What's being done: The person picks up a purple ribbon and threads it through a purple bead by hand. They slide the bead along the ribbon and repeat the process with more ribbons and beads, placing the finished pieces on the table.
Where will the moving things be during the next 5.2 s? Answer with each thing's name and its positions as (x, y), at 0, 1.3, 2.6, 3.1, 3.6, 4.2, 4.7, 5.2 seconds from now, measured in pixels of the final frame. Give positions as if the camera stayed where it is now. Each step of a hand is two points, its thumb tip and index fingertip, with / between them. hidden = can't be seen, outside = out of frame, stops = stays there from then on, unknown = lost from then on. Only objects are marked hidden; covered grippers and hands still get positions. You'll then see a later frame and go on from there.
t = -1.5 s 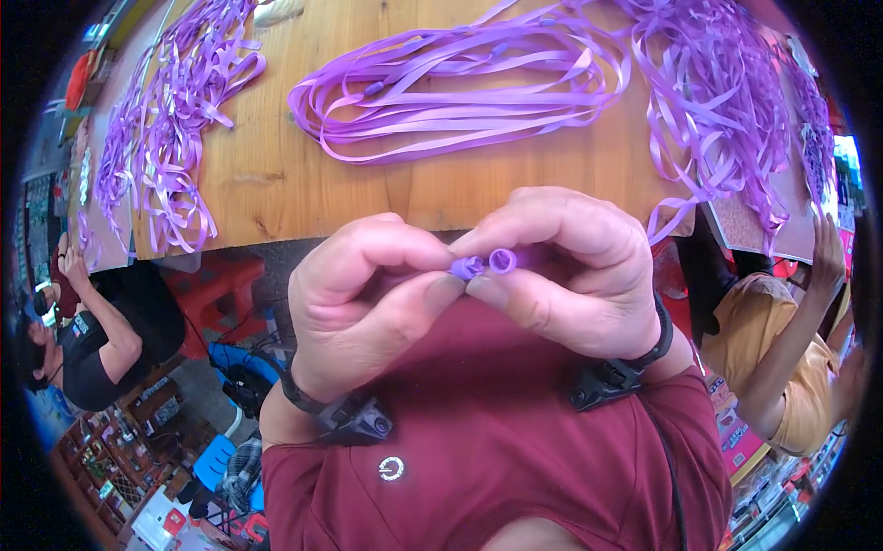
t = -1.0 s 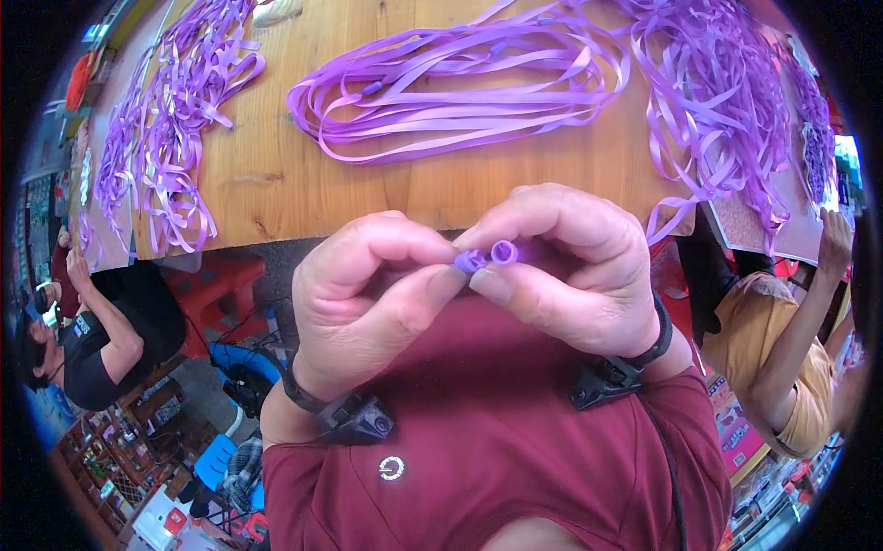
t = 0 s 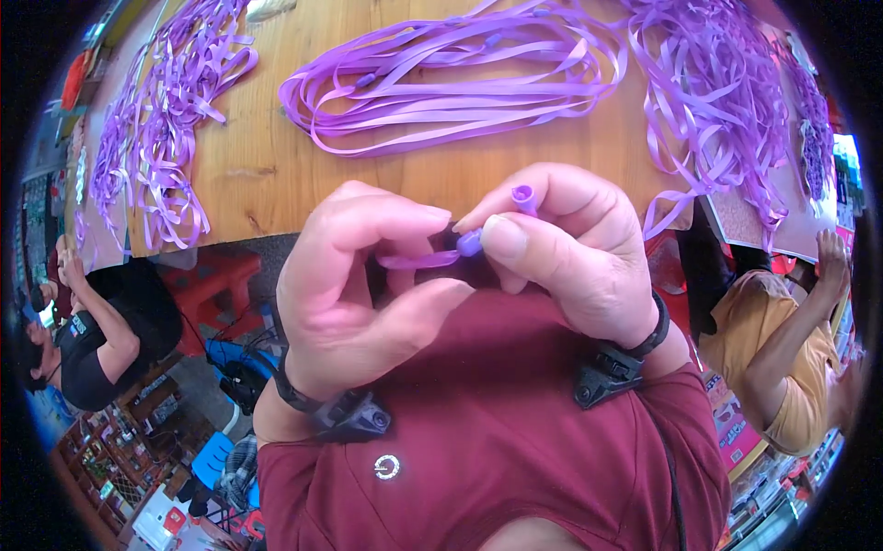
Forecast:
purple ribbon with threaded beads: (470, 242) (493, 256) (481, 258) (502, 238) (584, 214) (642, 201) (647, 190) (642, 156)
left hand: (454, 270)/(435, 228) (454, 258)/(457, 245) (425, 266)/(443, 230) (469, 247)/(474, 212) (557, 218)/(554, 200) (618, 208)/(623, 188) (622, 192)/(630, 167) (545, 140)/(559, 115)
right hand: (498, 227)/(470, 228) (498, 253)/(494, 250) (515, 280)/(486, 212) (520, 250)/(515, 212) (589, 224)/(601, 190) (645, 218)/(655, 181) (640, 211)/(645, 165) (644, 161)/(640, 134)

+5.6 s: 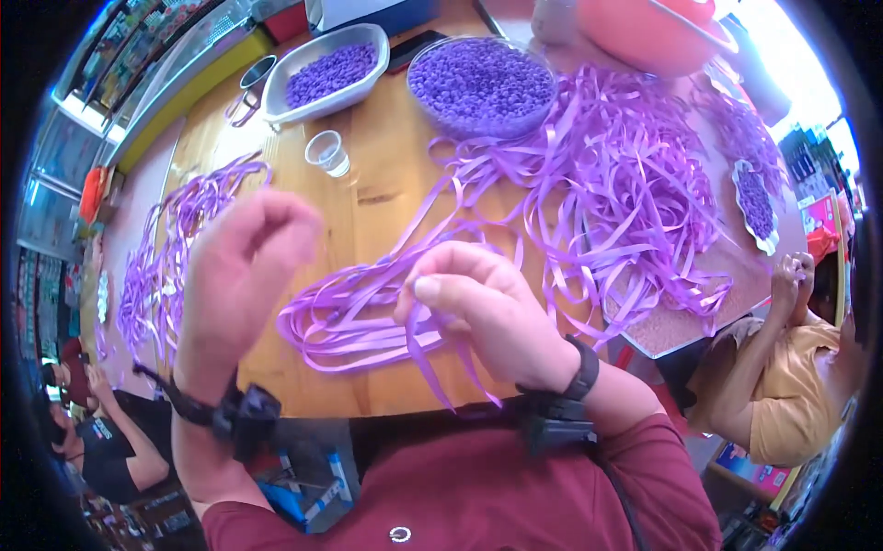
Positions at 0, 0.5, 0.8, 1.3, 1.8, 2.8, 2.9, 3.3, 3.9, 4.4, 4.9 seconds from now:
purple ribbon with threaded beads: (419, 325) (405, 306) (410, 326) (404, 321) (402, 322) (410, 317) (406, 324) (425, 315) (401, 316) (405, 399) (415, 400)
left hand: (306, 231)/(312, 226) (417, 134)/(433, 102) (432, 130)/(440, 102) (452, 115)/(453, 107) (457, 115)/(456, 112) (348, 130)/(356, 107) (310, 127)/(314, 108) (236, 154)/(232, 145) (394, 95)/(409, 106) (384, 96)/(391, 129) (380, 340)/(378, 289)
right hand: (425, 286)/(417, 284) (406, 281)/(401, 290) (408, 301)/(403, 310) (408, 303)/(400, 311) (400, 303)/(395, 313) (411, 302)/(406, 310) (407, 307)/(405, 314) (425, 296)/(420, 297) (403, 298)/(400, 307) (403, 392)/(400, 389) (423, 404)/(414, 396)

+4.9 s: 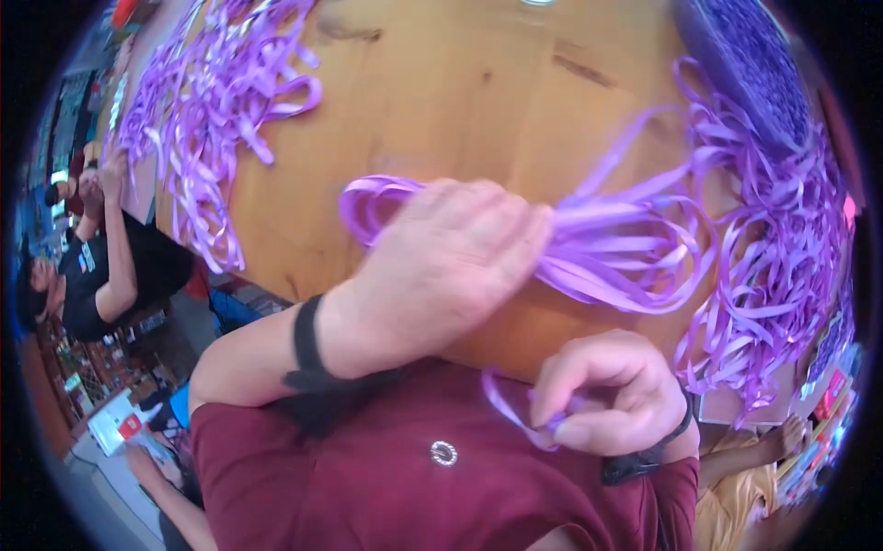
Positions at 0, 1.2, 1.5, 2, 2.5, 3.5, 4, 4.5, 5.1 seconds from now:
purple ribbon with threaded beads: (546, 430) (580, 381) (565, 389) (566, 374) (559, 364) (556, 366) (557, 364) (568, 346) (562, 346)
bundle of looped purple ribbons: (531, 237) (585, 303) stops
left hand: (501, 272)/(540, 206) (525, 353)/(560, 341) (522, 373)/(553, 374) (515, 360)/(551, 381) (505, 336)/(542, 361) (495, 343)/(507, 342) (551, 372)/(531, 354) (524, 345)/(553, 357) (532, 328)/(557, 341)
right hand: (555, 442)/(547, 424) (566, 400)/(586, 361) (553, 393)/(575, 368) (558, 371)/(581, 360) (554, 352)/(568, 352) (553, 365)/(568, 351) (573, 366)/(563, 346) (582, 351)/(574, 336) (575, 352)/(570, 339)

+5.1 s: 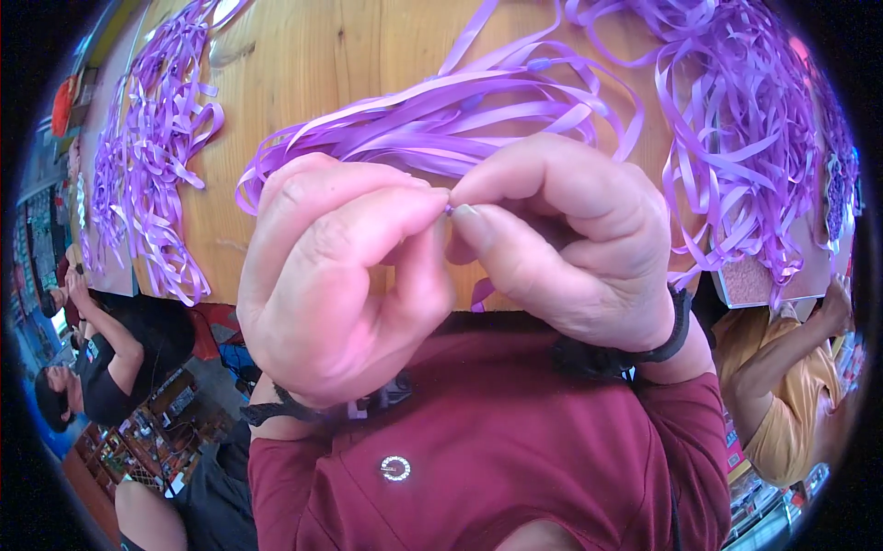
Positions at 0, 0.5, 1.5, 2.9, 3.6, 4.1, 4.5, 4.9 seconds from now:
purple ribbon with threaded beads: (451, 212) (444, 210) (432, 312) (432, 317) (477, 181) (470, 186) (459, 209) (448, 227)
bundle of looped purple ribbons: (435, 124) (435, 124) (435, 124) (392, 122) (391, 100) stops
left hand: (412, 206)/(424, 198) (409, 203)/(423, 199) (379, 205)/(347, 119) (327, 135)/(343, 95) (433, 198)/(442, 176) (425, 180)/(439, 168) (416, 179)/(427, 172) (437, 156)/(440, 168)
right hand: (477, 216)/(460, 202) (482, 212)/(469, 194) (461, 293)/(457, 286) (457, 302)/(450, 296) (498, 205)/(499, 170) (493, 200)/(486, 168) (496, 192)/(490, 152) (484, 189)/(477, 162)

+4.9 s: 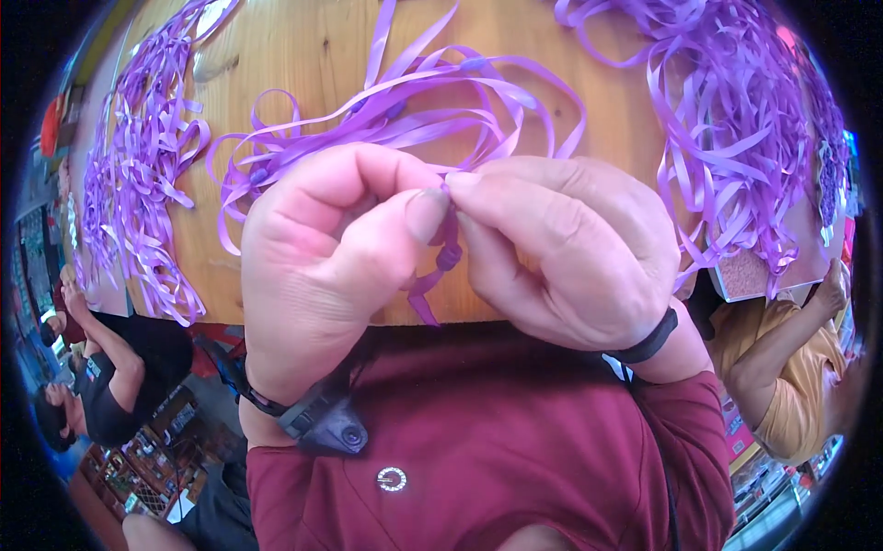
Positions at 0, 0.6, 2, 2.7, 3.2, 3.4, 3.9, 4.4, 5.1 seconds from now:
purple ribbon with threaded beads: (447, 248) (458, 243) (462, 246) (457, 238) (451, 259) (449, 252) (438, 264) (451, 247) (445, 262)
left hand: (432, 176)/(436, 187) (433, 188)/(439, 182) (429, 204)/(432, 197) (425, 199)/(425, 196) (418, 210)/(421, 211) (418, 207)/(428, 206) (426, 213)/(418, 208) (434, 225)/(425, 220) (426, 234)/(410, 231)
right hand: (481, 206)/(474, 181) (482, 200)/(486, 194) (482, 211)/(487, 197) (466, 212)/(478, 203) (472, 219)/(476, 208) (470, 215)/(471, 210) (464, 225)/(467, 227) (474, 229)/(477, 232) (476, 232)/(468, 224)

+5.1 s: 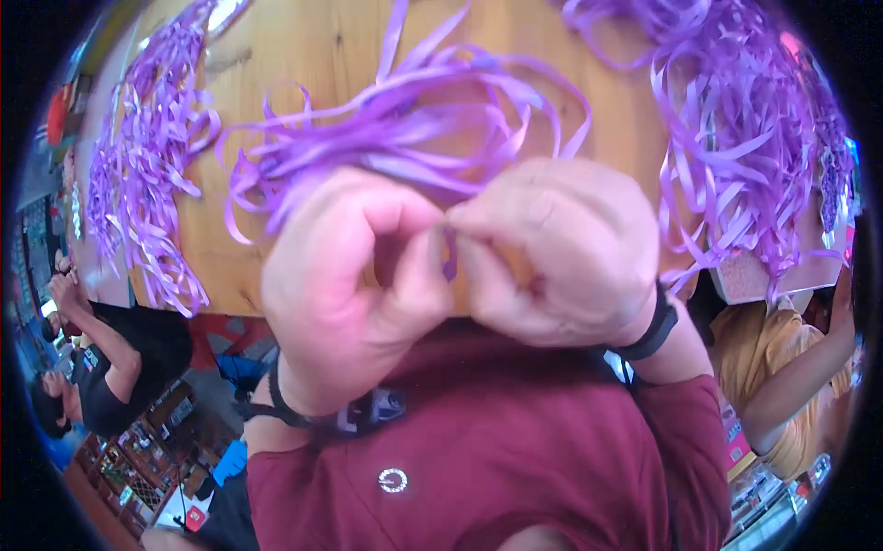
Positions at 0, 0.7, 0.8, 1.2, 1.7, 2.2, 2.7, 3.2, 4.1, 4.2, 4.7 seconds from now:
purple ribbon with threaded beads: (450, 253) (443, 275) (442, 275) (435, 273) (429, 264) (440, 280) (476, 231) (475, 251) (445, 252) (445, 253) (458, 264)
left hand: (433, 228)/(419, 224) (444, 218)/(444, 226) (443, 216)/(447, 226) (433, 227)/(427, 223) (432, 223)/(422, 218) (444, 237)/(443, 240) (449, 192)/(462, 192) (453, 228)/(443, 224) (410, 233)/(413, 234) (413, 232)/(414, 237) (447, 232)/(446, 242)
right hand: (479, 228)/(472, 219) (474, 254)/(482, 243) (477, 249)/(482, 240) (469, 247)/(480, 241) (467, 225)/(471, 222) (479, 247)/(477, 244) (489, 206)/(492, 184) (495, 219)/(497, 219) (480, 218)/(465, 216) (478, 225)/(467, 225) (488, 233)/(486, 238)

